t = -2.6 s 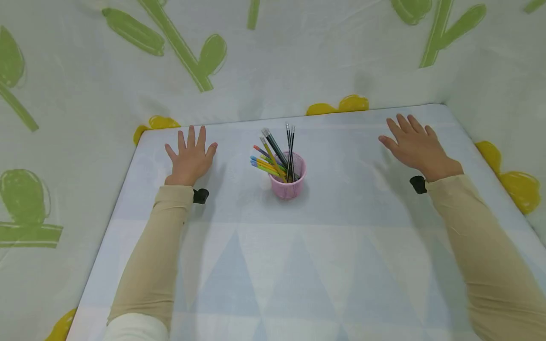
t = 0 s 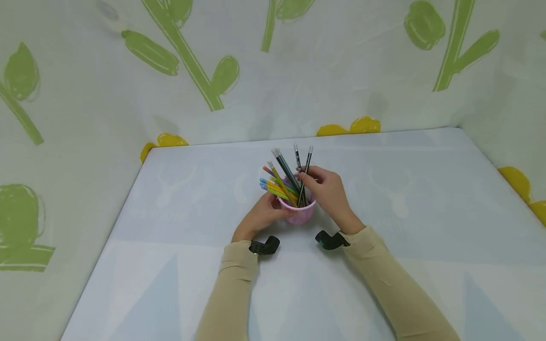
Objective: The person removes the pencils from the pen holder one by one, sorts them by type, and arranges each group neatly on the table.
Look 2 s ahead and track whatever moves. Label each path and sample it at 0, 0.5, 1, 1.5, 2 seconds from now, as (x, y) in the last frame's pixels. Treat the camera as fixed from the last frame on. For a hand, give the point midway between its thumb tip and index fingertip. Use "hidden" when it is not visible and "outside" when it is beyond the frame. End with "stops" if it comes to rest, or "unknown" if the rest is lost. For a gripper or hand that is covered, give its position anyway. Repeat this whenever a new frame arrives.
black-and-silver striped pencil: (305, 174) (318, 175) (326, 173) (338, 171) (342, 175)
right hand: (298, 173) (312, 171) (329, 167) (342, 157) (339, 160)

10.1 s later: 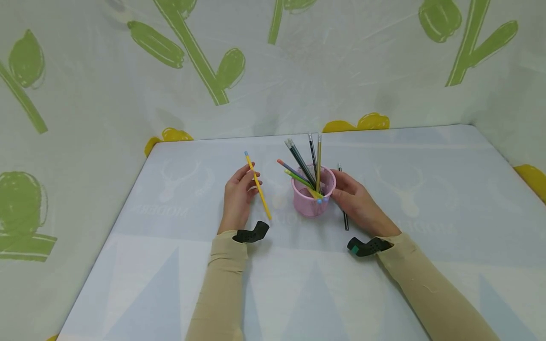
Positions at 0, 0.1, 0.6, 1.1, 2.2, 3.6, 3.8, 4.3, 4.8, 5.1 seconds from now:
yellow pencil with blue eraser: (258, 186) (261, 187) (264, 191) (264, 195) stops
left hand: (251, 167) (255, 169) (259, 174) (265, 180) (266, 176) (303, 177) (307, 180) stops

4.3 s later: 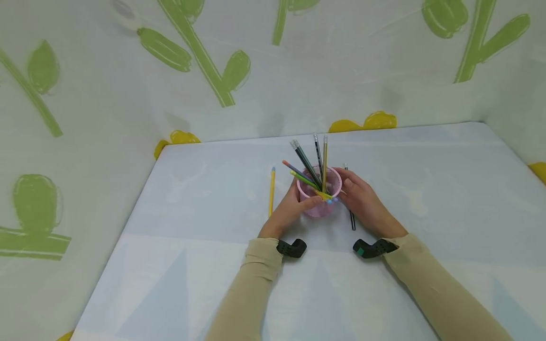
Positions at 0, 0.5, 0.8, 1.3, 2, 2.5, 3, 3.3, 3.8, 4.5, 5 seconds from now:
gold striped pencil: (325, 166) (325, 165) (325, 165) (326, 166) (344, 163) (361, 158) (369, 163) (367, 172) (364, 183) (357, 189) (357, 195)
right hand: (335, 175) (324, 165) (321, 167) (320, 169) (341, 157) (363, 149) (370, 148) (366, 152) (361, 161) (352, 168) (348, 172)

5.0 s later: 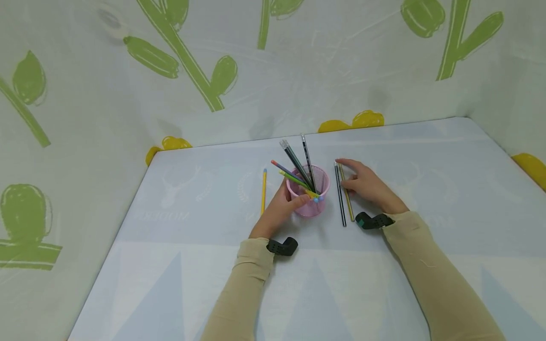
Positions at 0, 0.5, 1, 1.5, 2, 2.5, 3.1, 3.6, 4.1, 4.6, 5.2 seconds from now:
gold striped pencil: (346, 192) (339, 166) stops
lime green pencil: (296, 181) (296, 181) (296, 181) (296, 181) (296, 181) (294, 180) (291, 180) (280, 176) (260, 172) (241, 174) (238, 190)
left hand: (302, 181) (302, 180) (303, 181) (302, 182) (299, 178) (292, 172) (285, 174) (268, 169) (242, 161) (223, 164) (231, 166)
right hand: (338, 171) (342, 162) (333, 164) (319, 177) (315, 183) stops

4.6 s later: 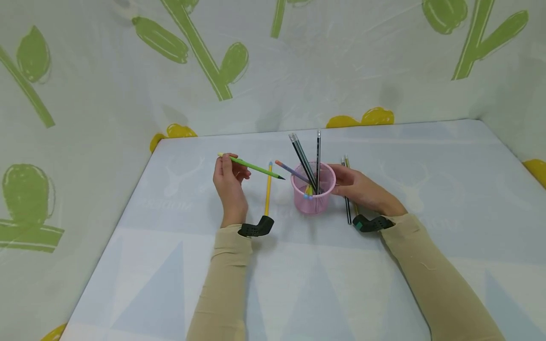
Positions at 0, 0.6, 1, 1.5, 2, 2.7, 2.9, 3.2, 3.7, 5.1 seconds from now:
lime green pencil: (252, 167) (249, 183) (253, 187) (259, 188) (264, 191) (270, 200) stops
left hand: (231, 155) (239, 158) (249, 167) (255, 172) (262, 178) (266, 173) (276, 172) (284, 170) (292, 166) (296, 170)

